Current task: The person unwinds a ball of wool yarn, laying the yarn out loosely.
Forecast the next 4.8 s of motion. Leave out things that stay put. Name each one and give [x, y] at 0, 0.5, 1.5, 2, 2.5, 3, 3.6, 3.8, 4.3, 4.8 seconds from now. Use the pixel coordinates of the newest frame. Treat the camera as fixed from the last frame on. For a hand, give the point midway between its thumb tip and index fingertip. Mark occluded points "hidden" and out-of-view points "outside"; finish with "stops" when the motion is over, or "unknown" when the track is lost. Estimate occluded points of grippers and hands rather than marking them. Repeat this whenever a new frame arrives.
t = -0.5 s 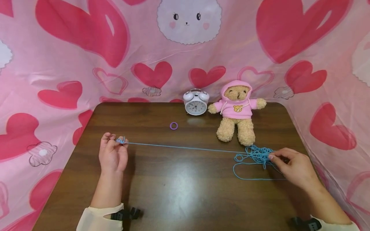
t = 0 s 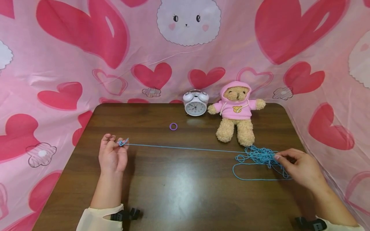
blue wool yarn: [261, 156] [263, 156] [265, 157] [265, 157] [265, 157] [262, 157] [276, 160] [271, 159] [266, 158] [266, 158]
left hand: [113, 140] [114, 136] [129, 142] [135, 144] [144, 145] [143, 144] stops
right hand: [278, 157] [280, 155] [295, 152] [289, 155] [291, 154] [271, 146] [234, 145] [223, 146] [200, 152] [185, 158]

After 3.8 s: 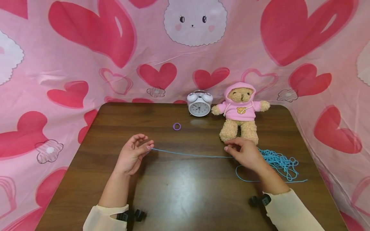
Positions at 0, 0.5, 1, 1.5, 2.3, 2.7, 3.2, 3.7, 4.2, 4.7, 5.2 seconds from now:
blue wool yarn: [275, 160] [270, 159] [270, 159] [270, 159] [271, 160] [274, 160] [289, 163] [261, 157] [271, 159] stops
left hand: [147, 142] [145, 142] [145, 142] [148, 146] [168, 165] [178, 169] [191, 167] [208, 163] [224, 160] [234, 160] [231, 160]
right hand: [226, 147] [204, 152] [189, 158] [196, 151] [211, 144] [226, 147] [248, 150] [272, 155] [299, 160] [310, 164] [301, 160]

